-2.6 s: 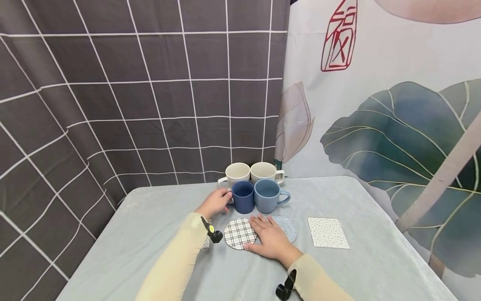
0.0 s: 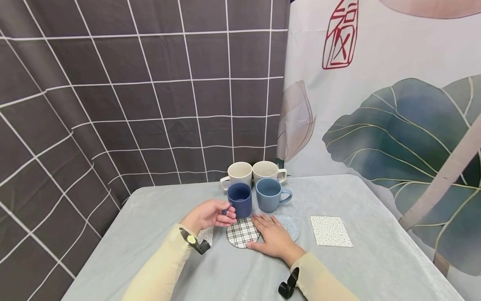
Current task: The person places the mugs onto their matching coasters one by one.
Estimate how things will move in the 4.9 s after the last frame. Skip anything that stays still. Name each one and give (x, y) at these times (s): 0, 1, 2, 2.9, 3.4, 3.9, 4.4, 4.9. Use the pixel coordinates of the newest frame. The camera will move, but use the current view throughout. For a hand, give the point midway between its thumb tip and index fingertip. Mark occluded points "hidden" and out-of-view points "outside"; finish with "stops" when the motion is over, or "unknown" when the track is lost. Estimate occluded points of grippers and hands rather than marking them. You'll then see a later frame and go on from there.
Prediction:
dark blue mug: (240, 201) (239, 218) stops
left hand: (234, 209) (232, 228) (227, 211) (228, 213) (233, 220) stops
right hand: (252, 233) (252, 232) (253, 226) stops

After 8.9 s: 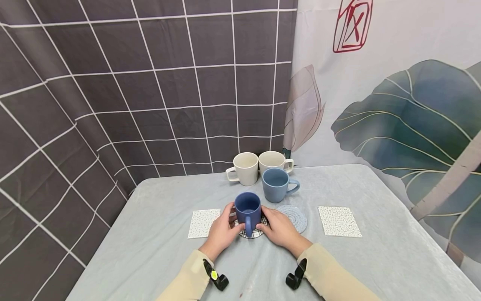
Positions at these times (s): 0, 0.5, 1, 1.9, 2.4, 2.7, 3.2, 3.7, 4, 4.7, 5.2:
left hand: (244, 214) (244, 214) (244, 213) (245, 213) (244, 214) (244, 214) (244, 214) (244, 214) (239, 211) (264, 211) (296, 233)

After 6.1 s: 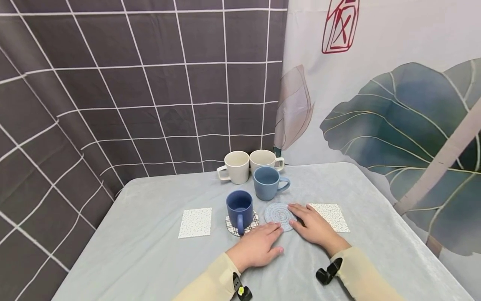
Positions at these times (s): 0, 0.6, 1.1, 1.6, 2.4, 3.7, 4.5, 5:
light blue mug: (266, 183) (266, 183) (266, 183) (265, 183) (266, 183) (268, 184) (271, 185) (277, 191)
right hand: (293, 214) (293, 179) (280, 175) (271, 176) (274, 174) (285, 191) (289, 192) (296, 200)

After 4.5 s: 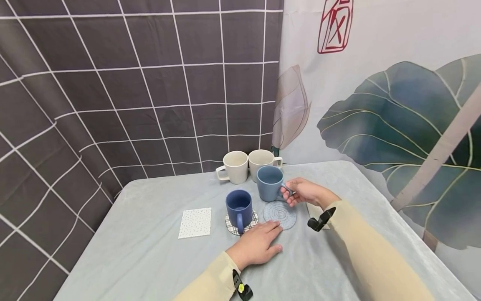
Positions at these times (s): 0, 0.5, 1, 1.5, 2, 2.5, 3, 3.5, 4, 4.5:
light blue mug: (270, 184) (275, 189) (283, 199) (282, 202) stops
right hand: (287, 190) (295, 198) (303, 208) (302, 213) (301, 213) (299, 213) (303, 202) (293, 206) stops

